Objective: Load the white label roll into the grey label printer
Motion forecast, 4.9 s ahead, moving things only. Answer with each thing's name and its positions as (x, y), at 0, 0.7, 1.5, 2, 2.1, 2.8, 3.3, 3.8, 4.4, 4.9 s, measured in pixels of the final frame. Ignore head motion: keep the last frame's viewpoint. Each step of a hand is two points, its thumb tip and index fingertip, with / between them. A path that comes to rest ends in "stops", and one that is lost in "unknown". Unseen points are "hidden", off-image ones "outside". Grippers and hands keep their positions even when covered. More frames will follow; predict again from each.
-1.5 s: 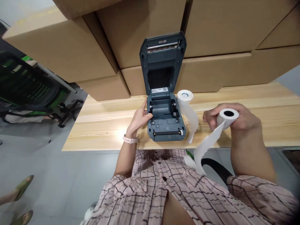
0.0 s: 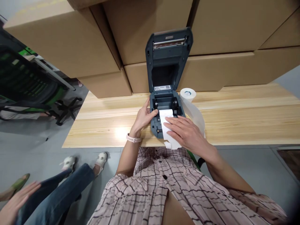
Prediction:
grey label printer: (166, 95) (166, 95) (166, 95) (166, 95) (166, 95) (169, 112) (168, 112) (169, 113) (169, 114) (168, 101)
right hand: (167, 131)/(164, 125) (167, 130)/(164, 124) (169, 132)/(164, 129) (190, 92)/(187, 77) (197, 54)/(195, 39) (180, 121)/(172, 111) (181, 122)/(171, 113) (181, 121)/(171, 112) (178, 131)/(170, 119) (192, 55)/(187, 21)

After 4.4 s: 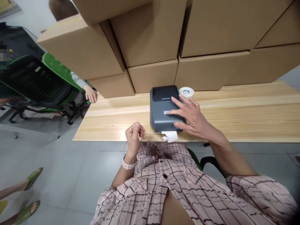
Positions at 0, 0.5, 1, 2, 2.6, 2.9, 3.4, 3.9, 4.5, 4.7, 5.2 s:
grey label printer: (165, 109) (165, 98) (164, 93) stops
large white label roll: (186, 94) (186, 94) (186, 94) (186, 94) (186, 95) (192, 91) (164, 102) stops
small white paper roll with black core: (166, 110) (166, 110) (166, 110) (216, 102) (205, 107) stops
left hand: (139, 122)/(144, 134) (155, 103)/(151, 97) (158, 108)/(151, 97) (152, 110)/(152, 94) (152, 110)/(152, 94) (153, 110)/(151, 93) (152, 111)/(150, 93) (152, 110)/(151, 94) (153, 109)/(150, 97) (153, 108)/(149, 99) (154, 109)/(148, 101)
right hand: (173, 124)/(166, 114) (180, 56)/(177, 29) (166, 61)/(165, 52) (214, 107)/(214, 99) (186, 103)/(178, 92) (191, 94)/(185, 91) (164, 110)/(164, 102) (162, 113)/(160, 104) (163, 130)/(158, 119) (163, 131)/(158, 120) (162, 133)/(156, 120)

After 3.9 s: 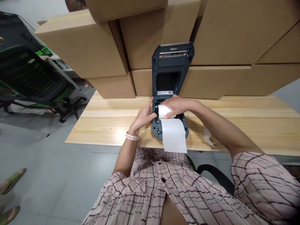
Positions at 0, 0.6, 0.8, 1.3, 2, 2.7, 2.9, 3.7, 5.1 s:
grey label printer: (169, 97) (168, 97) (168, 98) (168, 97) (169, 99) (169, 98) (168, 97) (171, 113) (170, 116)
left hand: (154, 115)/(153, 98) (155, 114)/(152, 101) (155, 113)/(151, 103) (156, 114)/(150, 105) (166, 128)/(154, 107) (172, 138)/(178, 125) (172, 138)/(178, 126) (156, 145)/(161, 140) (173, 147)/(168, 154)
right hand: (164, 118)/(162, 109) (165, 137)/(160, 125) (165, 138)/(160, 125) (164, 140)/(158, 126) (188, 50)/(188, 40) (188, 47)/(187, 42) (197, 31)/(183, 39) (183, 123)/(177, 114) (184, 130)/(173, 123)

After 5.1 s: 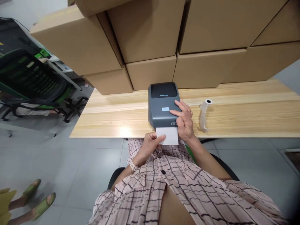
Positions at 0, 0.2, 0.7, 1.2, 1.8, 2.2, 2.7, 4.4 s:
grey label printer: (164, 105) (164, 105) (164, 105) (165, 105) (164, 90) stops
large white label roll: (163, 100) (163, 100) (163, 100) (163, 100) (163, 100) (163, 100) (162, 102) (185, 91)
small white paper roll with black core: (207, 104) (207, 104) (207, 104) (207, 104) (207, 104) (207, 104) (207, 104) (176, 102)
left hand: (168, 134)/(165, 142) (165, 133)/(161, 144) (148, 121)/(147, 115) (151, 124)/(148, 111) (149, 100)/(146, 93) (154, 105)/(149, 96) (152, 107)/(154, 97) (152, 106)/(150, 95)
right hand: (178, 118)/(168, 112) (175, 116)/(165, 111) (164, 117)/(164, 112) (187, 118)/(181, 105) (177, 52)/(184, 30) (165, 43)/(179, 14) (161, 108)/(151, 89) (177, 106)/(168, 99)

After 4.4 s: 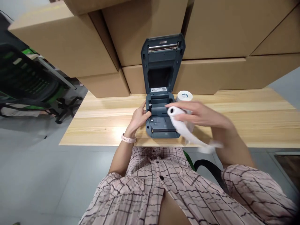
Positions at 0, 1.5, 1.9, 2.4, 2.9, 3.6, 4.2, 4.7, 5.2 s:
grey label printer: (162, 96) (162, 96) (161, 97) (163, 113) (163, 112) (163, 113) (164, 109) (162, 96) (162, 96)
small white paper roll with black core: (176, 114) (162, 115) stops
left hand: (150, 113)/(148, 101) (155, 115)/(144, 103) (162, 131)/(144, 113) (148, 121)/(138, 104) (153, 124)/(144, 108) (164, 149)/(163, 144) (145, 112)/(144, 108) (155, 111)/(149, 101) (153, 112)/(149, 99)
right hand: (176, 117)/(167, 108) (164, 136)/(156, 130) (197, 27)/(182, 31) (173, 122)/(164, 114) (173, 124)/(164, 112) (169, 125)/(163, 120) (182, 122)/(172, 91) (169, 29)/(172, 13) (158, 113)/(156, 113)

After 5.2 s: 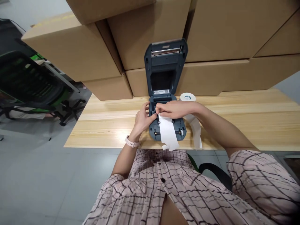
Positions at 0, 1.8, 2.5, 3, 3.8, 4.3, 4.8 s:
grey label printer: (165, 97) (165, 97) (164, 97) (164, 96) (165, 107) (166, 115) (167, 115)
large white label roll: (187, 99) (166, 109) (164, 109) (164, 109) (164, 109) hidden hidden
small white paper roll with black core: (165, 116) (205, 115) stops
left hand: (156, 114)/(151, 101) (153, 115)/(147, 99) (153, 115)/(150, 100) (154, 115)/(153, 103) (162, 149)/(170, 146) (156, 122)/(145, 109) (155, 130)/(146, 116)
right hand: (161, 115)/(159, 115) (169, 118)/(161, 107) (165, 131)/(157, 121) (162, 142)/(156, 129) unknown

